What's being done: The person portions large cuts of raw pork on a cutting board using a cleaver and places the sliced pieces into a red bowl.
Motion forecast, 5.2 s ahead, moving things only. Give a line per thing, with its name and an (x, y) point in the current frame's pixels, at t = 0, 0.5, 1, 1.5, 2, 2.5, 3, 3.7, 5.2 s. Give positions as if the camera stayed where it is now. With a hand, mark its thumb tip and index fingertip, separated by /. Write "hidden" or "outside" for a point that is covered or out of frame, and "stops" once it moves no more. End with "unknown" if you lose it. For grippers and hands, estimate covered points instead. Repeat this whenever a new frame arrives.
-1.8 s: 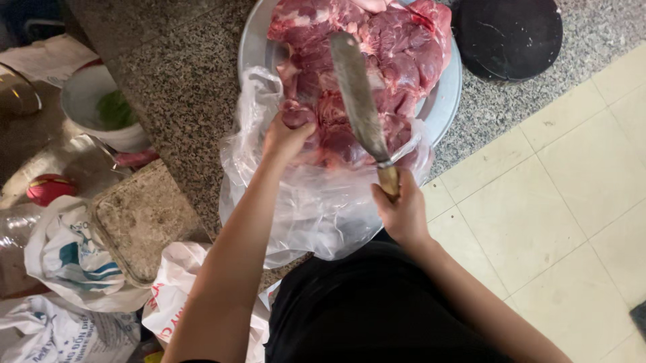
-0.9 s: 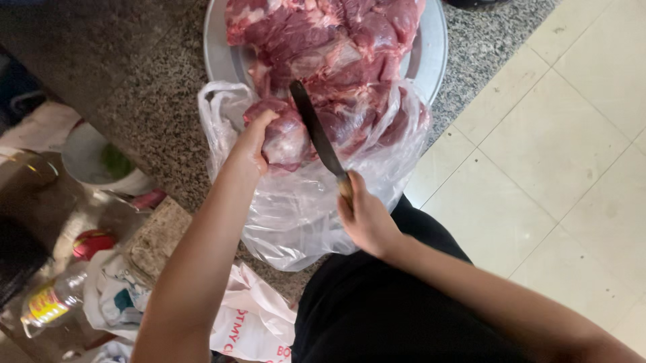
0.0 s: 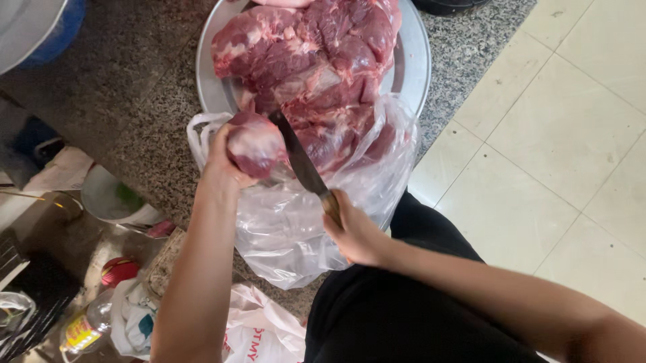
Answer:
cleaver with wooden handle: (305, 169) (304, 176) (271, 144) (316, 165) (275, 119) (260, 129) (321, 69) (622, 54) outside
rounded chunk of raw pork: (254, 145) (226, 158) (225, 161) (215, 158) (238, 158) (230, 149) (255, 126) (460, 11) outside
left hand: (237, 122)/(258, 127) (202, 135)/(221, 140) (193, 144)/(216, 135) (187, 164)/(229, 146) (215, 162)/(234, 152) (204, 154)/(230, 140) (251, 136)/(255, 118) (452, 10)/(456, 1) (422, 4)/outside
right hand: (322, 217)/(325, 195) (324, 216)/(322, 198) (293, 185)/(300, 189) (351, 200)/(358, 199) (302, 155)/(313, 152) (277, 164)/(293, 177) (348, 133)/(349, 135) (596, 99)/(588, 107) outside

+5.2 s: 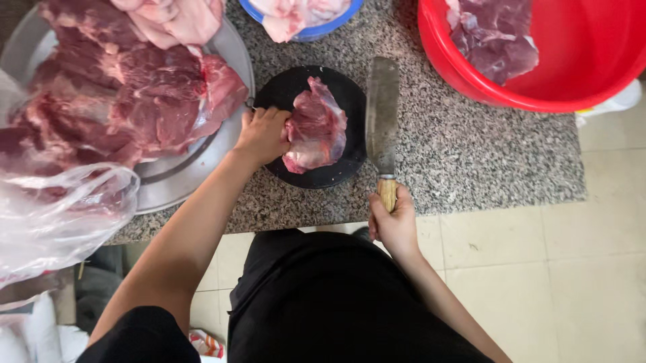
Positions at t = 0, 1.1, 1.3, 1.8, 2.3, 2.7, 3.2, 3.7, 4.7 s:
cleaver with wooden handle: (384, 129) (415, 133) (402, 130) (391, 126) (389, 129) (402, 130) (424, 133) (414, 192) (410, 146)
rounded chunk of raw pork: (315, 129) (322, 128) (323, 123) (323, 123) (323, 132) (325, 135) (382, 123) (389, 131) (382, 123)
round black cutting board: (311, 127) (311, 127) (311, 127) (311, 127) (318, 132) (319, 134) (368, 129) stops
left hand: (287, 144)/(288, 115) (281, 131)/(272, 87) (278, 81)/(266, 22) (319, 26)/(331, 1) (271, 124)/(256, 108) (273, 130)/(257, 117) (377, 133)/(376, 101) (397, 126)/(397, 97) (396, 124)/(403, 99)
right hand: (372, 193)/(380, 192) (405, 184)/(403, 190) (398, 184)/(395, 189) (386, 179)/(383, 184) (384, 179)/(383, 185) (394, 180)/(393, 183) (408, 192)/(424, 180) (409, 247)/(425, 229) (400, 200)/(417, 181)

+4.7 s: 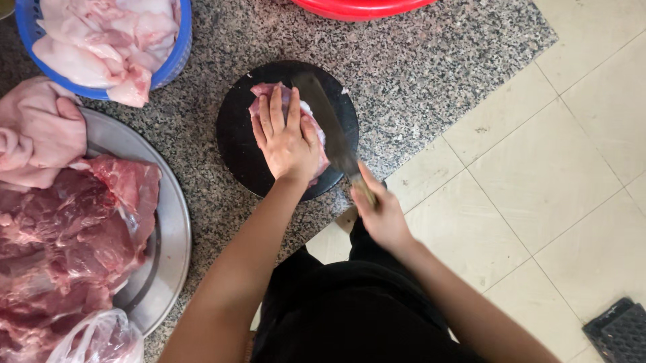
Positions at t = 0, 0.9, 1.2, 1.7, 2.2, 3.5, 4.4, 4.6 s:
cleaver with wooden handle: (331, 133) (395, 131) (444, 163) (449, 141) (431, 183) (335, 165) (276, 102) (299, 124)
rounded chunk of raw pork: (291, 129) (299, 138) (302, 141) (297, 143) (299, 140) (280, 138) (279, 128) (285, 133)
left hand: (305, 118)/(295, 90) (316, 132)/(311, 129) (308, 136)/(301, 103) (295, 122)/(283, 95) (292, 125)/(280, 96) (297, 129)/(264, 103) (295, 125)/(261, 98) (293, 126)/(263, 100)
right hand: (354, 193)/(360, 161) (398, 211)/(403, 196) (436, 224)/(437, 205) (452, 176)/(439, 183) (427, 223)/(436, 209) (362, 220)/(368, 190) (315, 149)/(311, 120) (333, 178)/(334, 146)

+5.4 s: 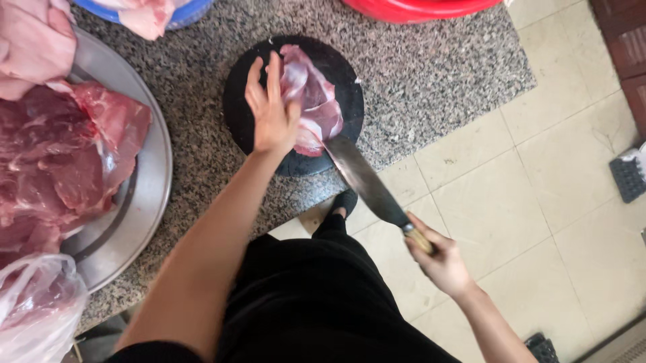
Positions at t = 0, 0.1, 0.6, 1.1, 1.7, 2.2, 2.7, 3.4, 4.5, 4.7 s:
cleaver with wooden handle: (376, 192) (391, 182) (348, 112) (334, 122) (322, 100) (336, 167) (386, 195) (317, 118) (324, 160) (350, 191)
left hand: (294, 99)/(279, 55) (288, 117)/(306, 90) (309, 87)/(280, 58) (305, 82)/(280, 65) (306, 99)/(272, 64) (299, 104)/(272, 80) (284, 113)/(278, 90) (288, 78)/(270, 85) (276, 82)/(261, 86) (266, 87)/(257, 93)
right hand: (405, 241)/(406, 212) (419, 237)/(421, 210) (354, 179)/(369, 149) (346, 183)/(358, 155) (338, 163)/(349, 134) (361, 222)/(363, 199) (413, 253)/(419, 221) (330, 184)/(344, 154) (346, 217)/(354, 185) (382, 247)/(385, 215)

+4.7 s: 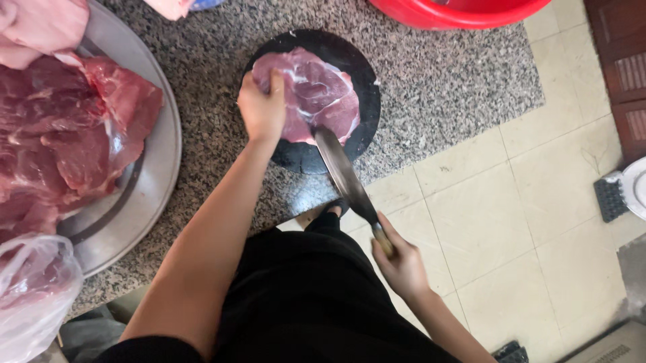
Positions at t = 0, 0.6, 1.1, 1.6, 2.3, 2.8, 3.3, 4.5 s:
cleaver with wooden handle: (349, 186) (303, 82) (296, 93) (346, 173) (264, 51) (322, 161) (288, 130) (392, 133)
small slice of raw pork: hidden hidden hidden hidden (258, 109) (186, 98) outside outside
left hand: (277, 70)/(266, 76) (283, 83)/(269, 87) (270, 83)/(261, 87) (259, 88)/(254, 93) (249, 94)/(247, 92) (167, 74)/(171, 73) (37, 66)/outside (318, 89)/(307, 83)
right hand: (374, 244)/(381, 213) (320, 144)/(332, 113) (317, 161)/(325, 128) (373, 229)/(379, 198) (295, 122)/(298, 85) (352, 219)/(356, 189) (316, 197)/(324, 163) (367, 193)/(391, 176)

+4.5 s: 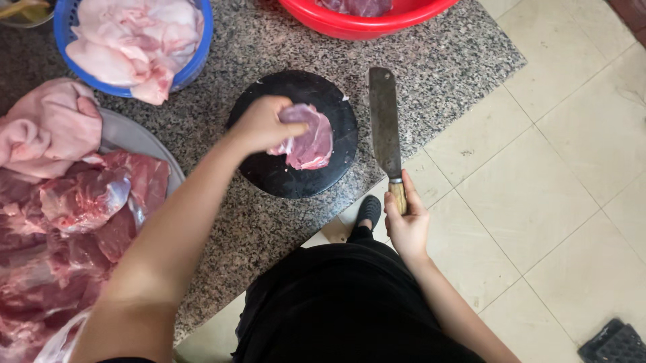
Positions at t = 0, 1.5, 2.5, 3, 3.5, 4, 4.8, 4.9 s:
cleaver with wooden handle: (387, 133) (379, 143) (369, 144) (365, 153) (366, 167) (353, 132) (350, 151) (358, 175)
rounded chunk of raw pork: (305, 136) (295, 136) (315, 125) (313, 125) (314, 130) stops
left hand: (303, 128)/(294, 128) (282, 116)/(277, 109) (323, 128)/(323, 110) (331, 124)/(308, 94) (329, 125)/(302, 95) (326, 128)/(309, 98) (322, 129)/(304, 99) (321, 128)/(301, 99)
right hand: (387, 196)/(404, 170) (378, 201)/(391, 177) (375, 199)/(384, 175) (382, 207)/(385, 183) (389, 221)/(393, 194) (373, 186)/(377, 159) (370, 209)/(375, 181) (379, 227)/(384, 199)

